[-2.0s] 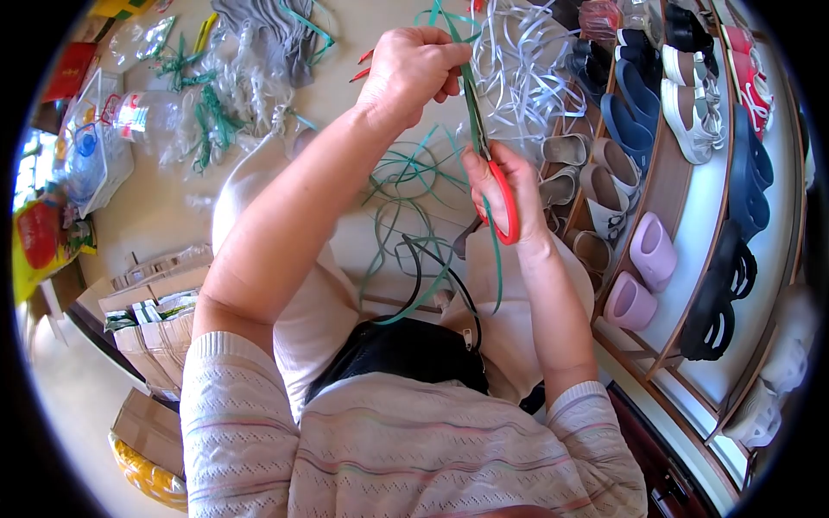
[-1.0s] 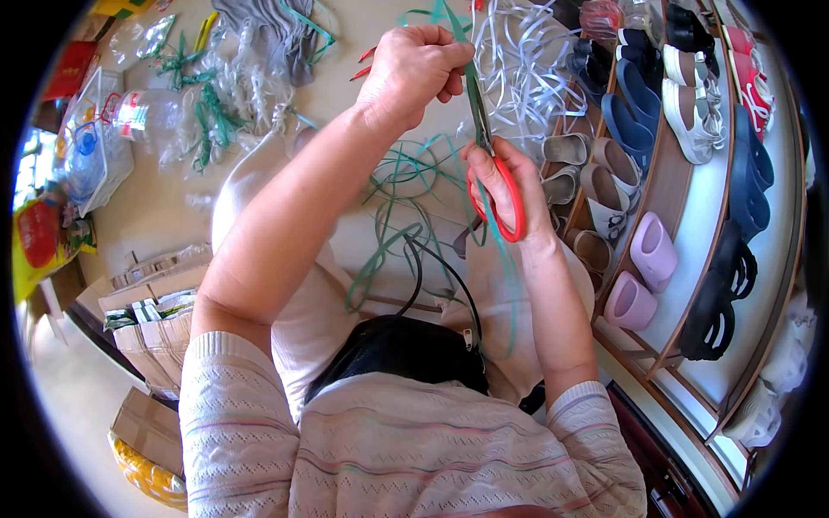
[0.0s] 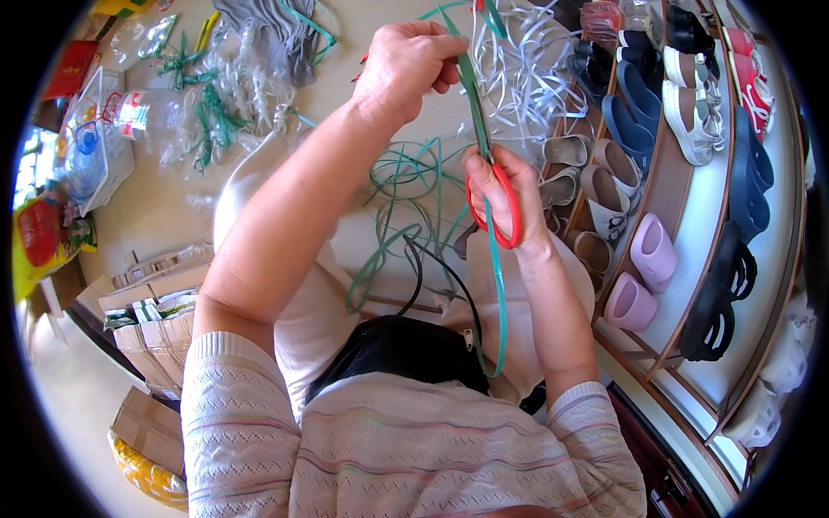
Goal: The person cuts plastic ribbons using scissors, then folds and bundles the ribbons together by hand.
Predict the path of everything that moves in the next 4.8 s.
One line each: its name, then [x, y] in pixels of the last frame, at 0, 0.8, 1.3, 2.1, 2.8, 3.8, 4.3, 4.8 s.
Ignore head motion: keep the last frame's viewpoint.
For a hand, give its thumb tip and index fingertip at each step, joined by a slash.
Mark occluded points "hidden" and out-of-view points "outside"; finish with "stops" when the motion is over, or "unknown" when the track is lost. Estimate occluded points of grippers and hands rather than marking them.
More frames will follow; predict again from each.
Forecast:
long green plastic ribbon: [465, 71] [468, 77] [467, 78] [455, 54] [469, 70] [471, 74] [466, 60] [466, 57]
left hand: [466, 39]/[458, 53] [472, 50]/[463, 61] [472, 50]/[464, 63] [454, 25]/[447, 37] [472, 38]/[459, 47] [478, 42]/[464, 51] [466, 31]/[456, 39] [468, 30]/[459, 41]

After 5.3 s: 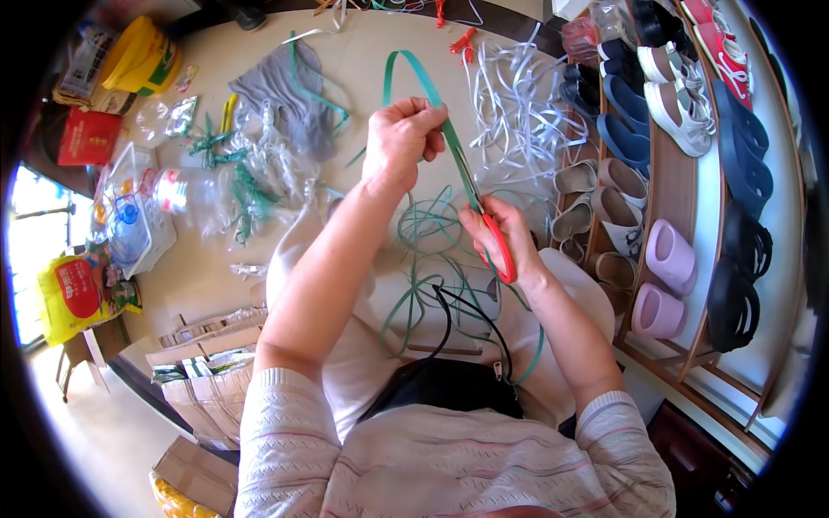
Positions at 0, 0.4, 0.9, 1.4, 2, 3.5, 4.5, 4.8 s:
left hand: [443, 109]/[436, 117] [452, 115]/[445, 124] [448, 109]/[441, 121] [446, 108]/[441, 121] [447, 109]/[439, 119] [452, 115]/[446, 125] stops

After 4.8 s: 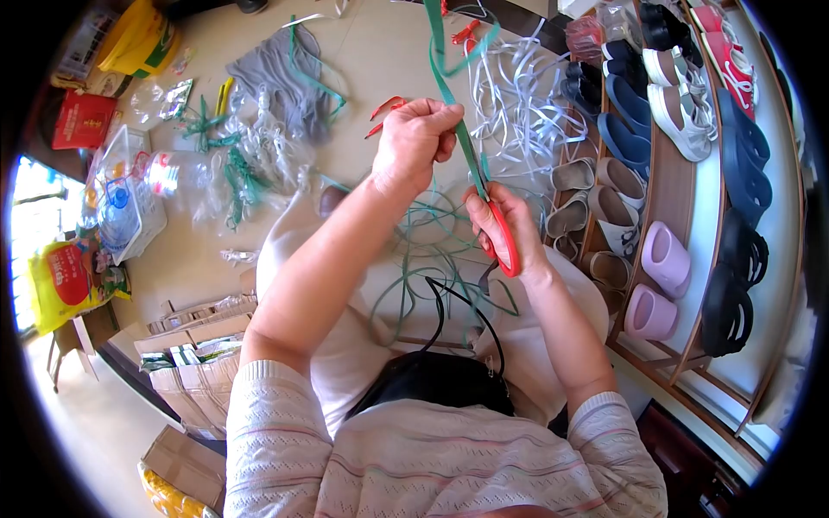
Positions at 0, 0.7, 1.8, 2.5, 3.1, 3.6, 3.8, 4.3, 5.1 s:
long green plastic ribbon: [461, 132] [459, 133] [444, 118] [459, 132] [448, 122] [445, 123] [445, 123] [457, 133] [444, 118]
left hand: [459, 107]/[450, 119] [456, 109]/[449, 117] [440, 95]/[438, 104] [456, 110]/[452, 117] [445, 89]/[439, 106] [445, 92]/[441, 106] [443, 90]/[437, 107] [456, 102]/[453, 115] [442, 93]/[441, 104]
right hand: [467, 200]/[468, 204] [463, 204]/[465, 208] [454, 212]/[463, 222] [462, 199]/[466, 208] [460, 204]/[466, 214] [455, 211]/[467, 224] [456, 205]/[465, 212] [457, 199]/[469, 211] [454, 205]/[467, 215]

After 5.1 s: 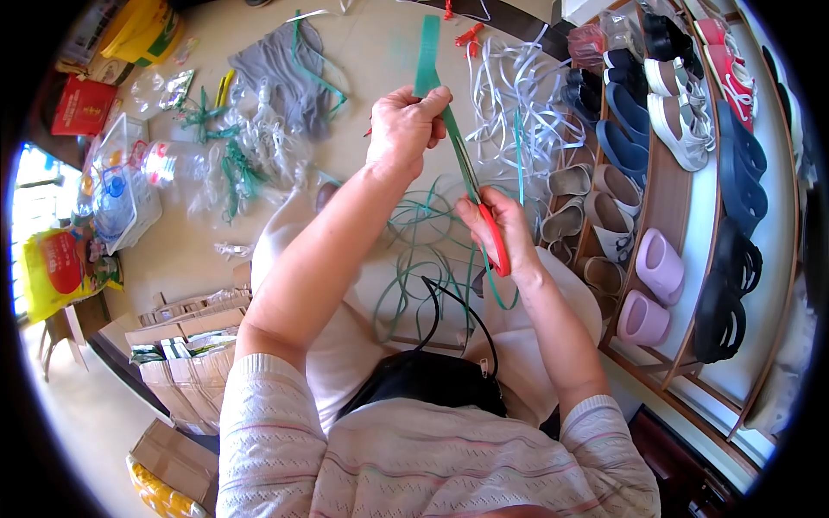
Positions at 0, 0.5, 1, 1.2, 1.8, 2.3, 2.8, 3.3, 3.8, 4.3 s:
long green plastic ribbon: [448, 118] [443, 115] [456, 125] [458, 124] [456, 122] [456, 122] [454, 124] [460, 128] [457, 121] [465, 128]
left hand: [447, 92]/[445, 104] [437, 81]/[436, 93] [453, 92]/[450, 106] [458, 97]/[455, 108] [457, 94]/[452, 110] [454, 93]/[450, 108] [449, 93]/[444, 106] [454, 101]/[449, 109] [456, 95]/[452, 105] [461, 103]/[459, 111]
right hand: [454, 205]/[466, 215] [452, 207]/[464, 213] [455, 199]/[461, 205] [459, 199]/[462, 207] [463, 201]/[461, 209] [459, 198]/[463, 212] [457, 206]/[461, 213] [461, 201]/[461, 207] [461, 207]/[463, 215] [465, 193]/[459, 197]

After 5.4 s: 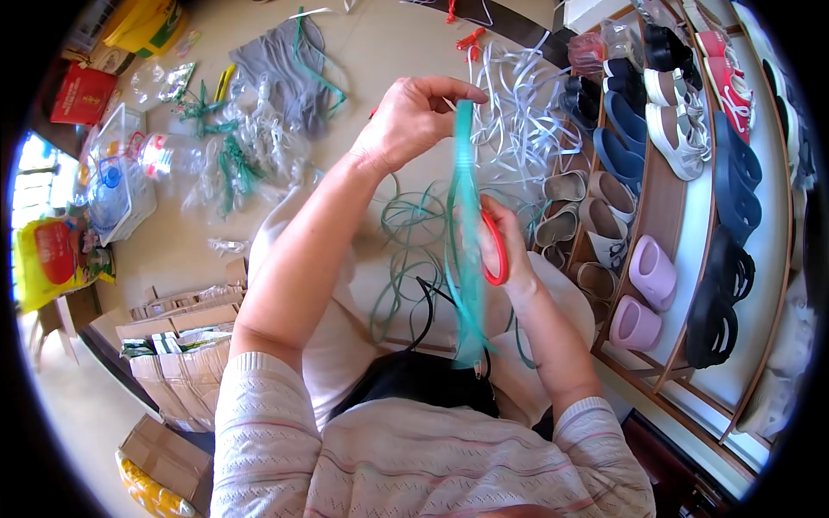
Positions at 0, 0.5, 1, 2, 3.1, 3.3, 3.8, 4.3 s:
long green plastic ribbon: [464, 135] [455, 135] [457, 140] [456, 127] [450, 120] [460, 130] stops
left hand: [466, 118]/[476, 110] [466, 114]/[461, 115] [467, 116]/[459, 119] [463, 99]/[453, 117] [452, 88]/[449, 103] [463, 102]/[458, 116] stops

